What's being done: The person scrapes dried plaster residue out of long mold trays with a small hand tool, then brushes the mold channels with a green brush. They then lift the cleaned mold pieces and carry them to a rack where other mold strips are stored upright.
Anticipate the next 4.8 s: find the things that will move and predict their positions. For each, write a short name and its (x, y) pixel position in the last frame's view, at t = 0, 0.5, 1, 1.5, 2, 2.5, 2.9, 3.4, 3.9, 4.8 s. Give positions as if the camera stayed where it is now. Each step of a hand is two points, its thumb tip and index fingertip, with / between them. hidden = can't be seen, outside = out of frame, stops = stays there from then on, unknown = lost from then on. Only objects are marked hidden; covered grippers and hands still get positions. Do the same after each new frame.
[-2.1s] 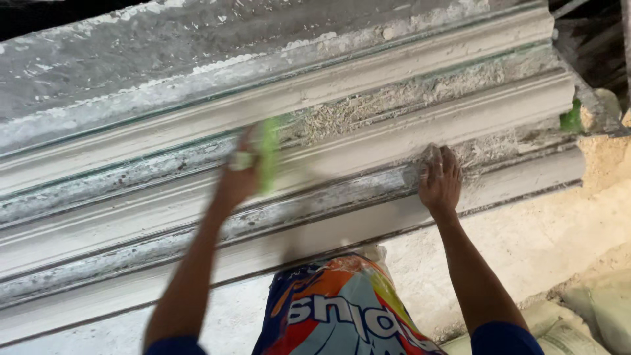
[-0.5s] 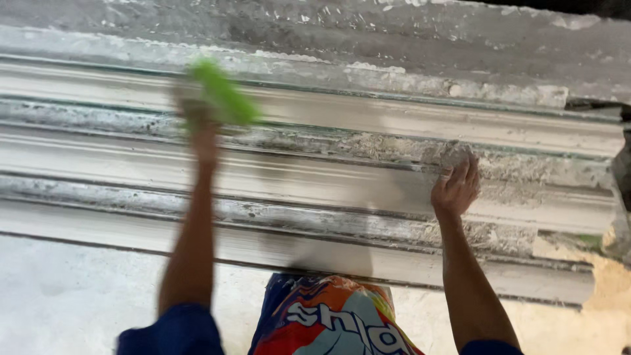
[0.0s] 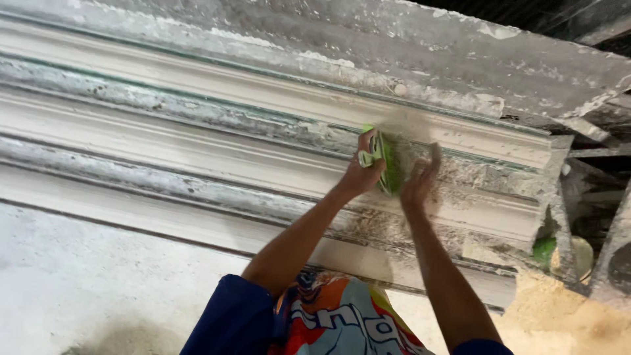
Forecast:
green hand brush: (381, 160) (371, 149) (242, 71) (401, 103) (398, 103) (245, 62) (501, 134) (440, 105) (330, 94) (315, 131)
left hand: (374, 156)/(367, 125) (366, 150)/(345, 124) (256, 67)/(245, 47) (385, 102)/(380, 64) (389, 89)/(375, 68) (252, 43)/(222, 30) (497, 116)/(484, 78) (445, 101)/(415, 78) (340, 91)/(315, 81) (328, 132)/(294, 116)
right hand: (420, 159)/(435, 145) (466, 175)/(480, 161) (480, 175)/(495, 161) (484, 177)/(502, 162) (479, 179)/(494, 163) (480, 178)/(495, 164) (502, 184)/(523, 172) (502, 191)/(524, 179) (502, 189)/(522, 176) (502, 187)/(500, 189)

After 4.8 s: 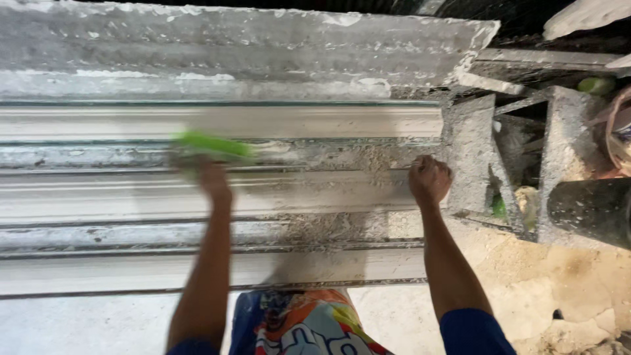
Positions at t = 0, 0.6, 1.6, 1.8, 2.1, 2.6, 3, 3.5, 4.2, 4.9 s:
green hand brush: (211, 149) (279, 139) (437, 180) (285, 164) (289, 194) (208, 216) (385, 236) (233, 263) (319, 274) (436, 246)
left hand: (223, 147)/(185, 139) (288, 125)/(278, 126) (421, 170)/(408, 141) (275, 176)/(239, 158) (292, 198)/(272, 181) (201, 230)/(178, 211) (375, 230)/(359, 204) (228, 263)/(208, 249) (322, 278)/(293, 265) (423, 228)/(411, 214)
right hand: (420, 160)/(421, 162) (434, 137)/(436, 125) (444, 151)/(436, 144) (457, 176)/(459, 182) (428, 201)/(416, 197) (447, 223)/(451, 211) (429, 219)/(431, 203) (441, 233)/(421, 223) (448, 239)/(434, 228) (451, 212)/(425, 210)

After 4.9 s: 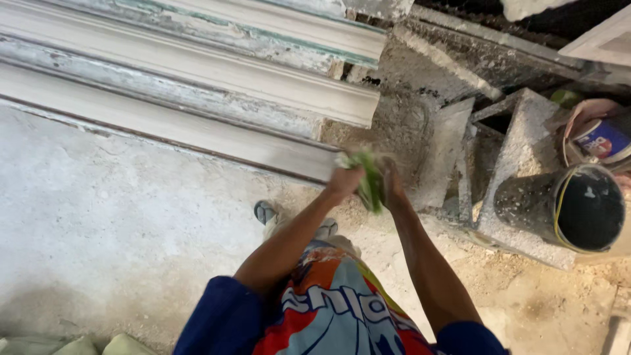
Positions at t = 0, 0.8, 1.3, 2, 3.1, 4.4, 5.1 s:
green hand brush: (366, 178) (376, 139) (254, 155) (127, 184) outside outside hidden
left hand: (355, 153)/(350, 146) (377, 138)/(378, 102) (246, 161)/(226, 151) (115, 192)/(117, 179) outside outside outside
right hand: (387, 150)/(369, 153) (401, 130)/(406, 122) (389, 152)/(391, 140) (179, 137)/(167, 149) outside outside outside

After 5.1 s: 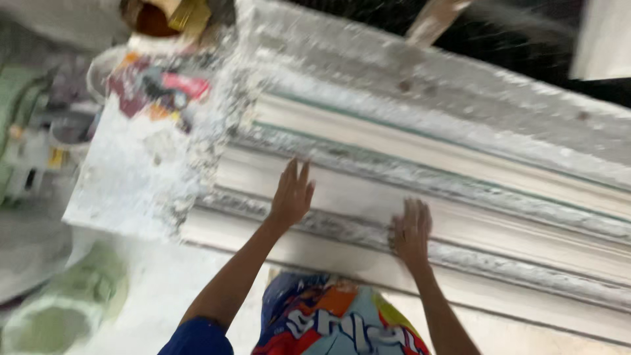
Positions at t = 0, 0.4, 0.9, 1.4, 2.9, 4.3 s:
long white ornate plaster cornice strip: (385, 270) (385, 270) (373, 283) (428, 296) (520, 312) outside
left hand: (315, 184)/(309, 159) (281, 237)/(279, 216) (180, 212)/(164, 199) (176, 217)/(176, 206) (347, 263)/(345, 271) (257, 317)/(255, 324)
right hand: (399, 216)/(410, 198) (396, 261)/(402, 249) (388, 273)/(409, 265) (414, 270)/(414, 274) (549, 332)/(535, 325) outside

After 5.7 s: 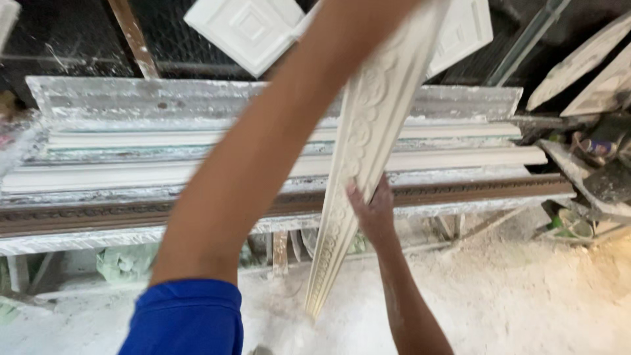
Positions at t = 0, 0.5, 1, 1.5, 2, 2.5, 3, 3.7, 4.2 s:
long white ornate plaster cornice strip: (363, 143) (417, 170) (477, 252) outside hidden hidden hidden hidden hidden
right hand: (353, 185)/(361, 163) (402, 152)/(417, 147) (477, 215)/(512, 211) unknown

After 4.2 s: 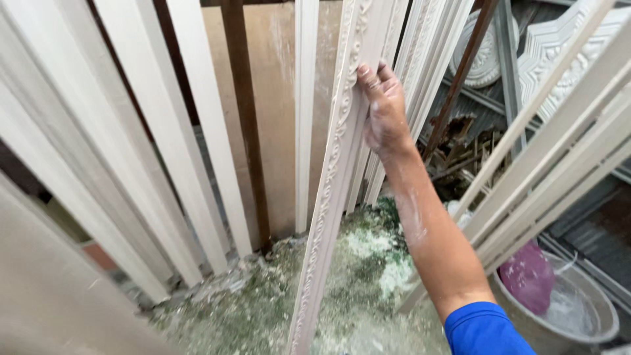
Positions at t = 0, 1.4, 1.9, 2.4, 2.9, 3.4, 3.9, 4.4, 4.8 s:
long white ornate plaster cornice strip: (337, 173) (398, 31) (405, 35) (398, 47) (362, 98) (338, 116) hidden hidden hidden
left hand: (311, 345)/(307, 337) (363, 140)/(361, 137) (363, 145)/(361, 144) (360, 150)/(358, 151) (346, 134)/(345, 136) (349, 209)/(343, 198) (365, 343)/(375, 350) outside outside
right hand: (364, 68)/(356, 60) outside outside outside (363, 150)/(363, 150) (391, 308)/(389, 310) outside outside outside

